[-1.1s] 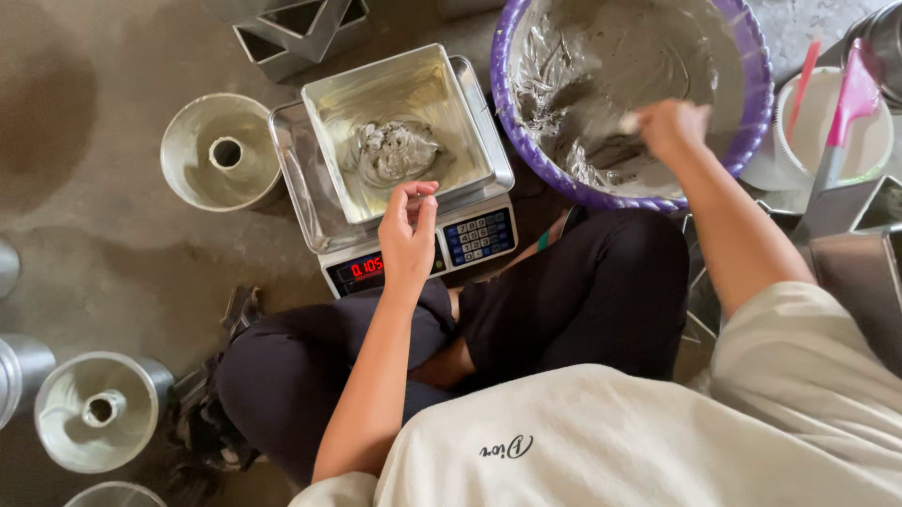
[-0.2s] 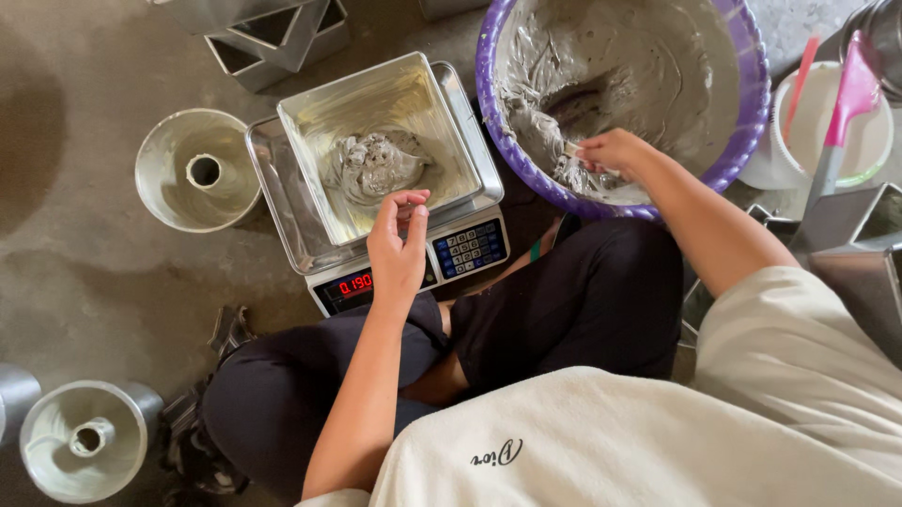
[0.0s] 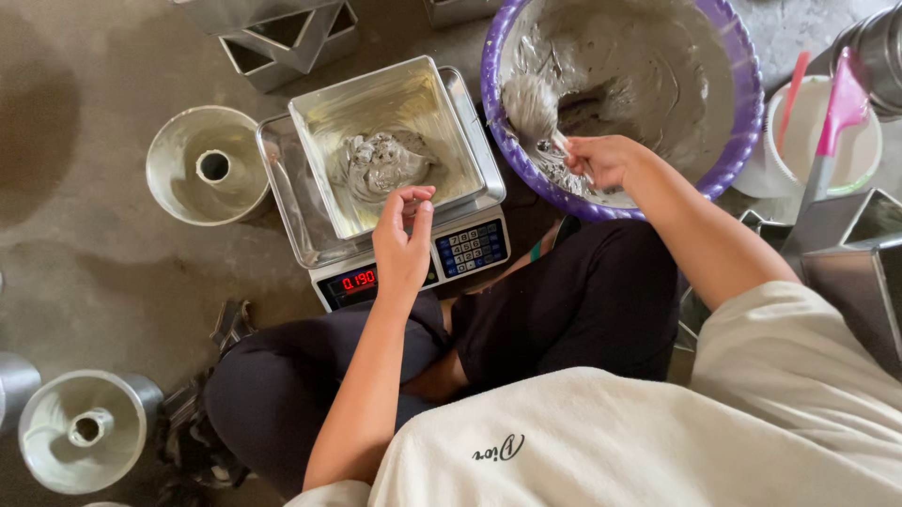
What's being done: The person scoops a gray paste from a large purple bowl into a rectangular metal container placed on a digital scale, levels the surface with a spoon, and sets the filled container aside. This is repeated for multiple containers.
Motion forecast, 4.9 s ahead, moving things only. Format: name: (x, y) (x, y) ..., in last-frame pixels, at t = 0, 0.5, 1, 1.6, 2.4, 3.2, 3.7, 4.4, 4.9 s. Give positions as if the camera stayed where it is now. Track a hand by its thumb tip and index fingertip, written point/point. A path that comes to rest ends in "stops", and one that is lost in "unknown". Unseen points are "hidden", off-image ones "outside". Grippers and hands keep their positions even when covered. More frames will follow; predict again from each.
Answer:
paste-covered spoon with a pale handle: (543, 124) (438, 100) (535, 43) (581, 163) (439, 112) (578, 161) (573, 117) (565, 151) (570, 48)
left hand: (427, 205)/(426, 197) (395, 223)/(391, 217) (409, 225)/(407, 218) (423, 205)/(422, 197) (418, 217)/(414, 210) (421, 220)/(419, 212) (424, 210)/(422, 205) (494, 195)/(493, 188) (542, 196)/(538, 186)
right hand: (568, 145)/(559, 149) (489, 147)/(476, 117) (558, 93)/(552, 79) (611, 172)/(604, 166) (482, 157)/(466, 127) (615, 149)/(608, 151) (612, 115)/(601, 118) (589, 168)/(582, 154) (583, 97)/(581, 75)

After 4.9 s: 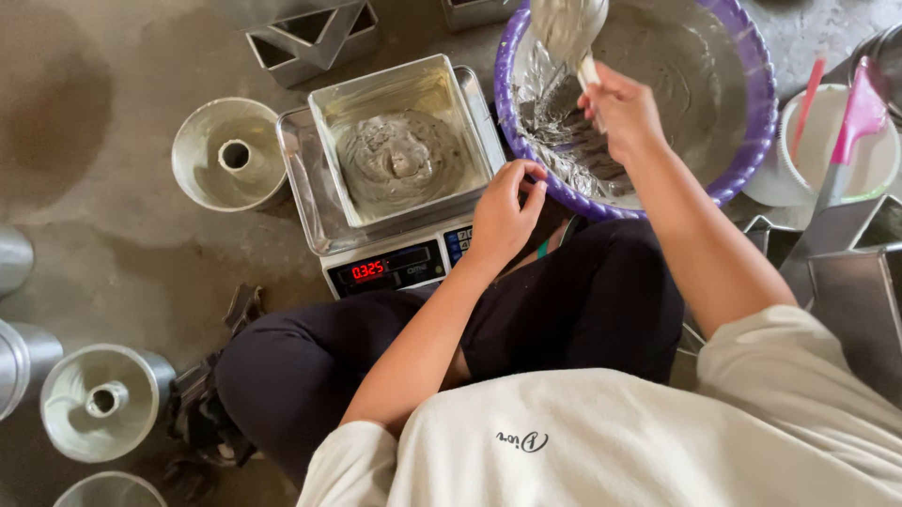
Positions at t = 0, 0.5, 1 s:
paste-covered spoon with a pale handle: (576, 42) (421, 131) (497, 80)
left hand: (543, 184)/(540, 175) (340, 218)/(337, 210) (326, 218)/(323, 211)
right hand: (588, 91)/(587, 70) (463, 155)/(457, 140) (502, 79)/(504, 89)

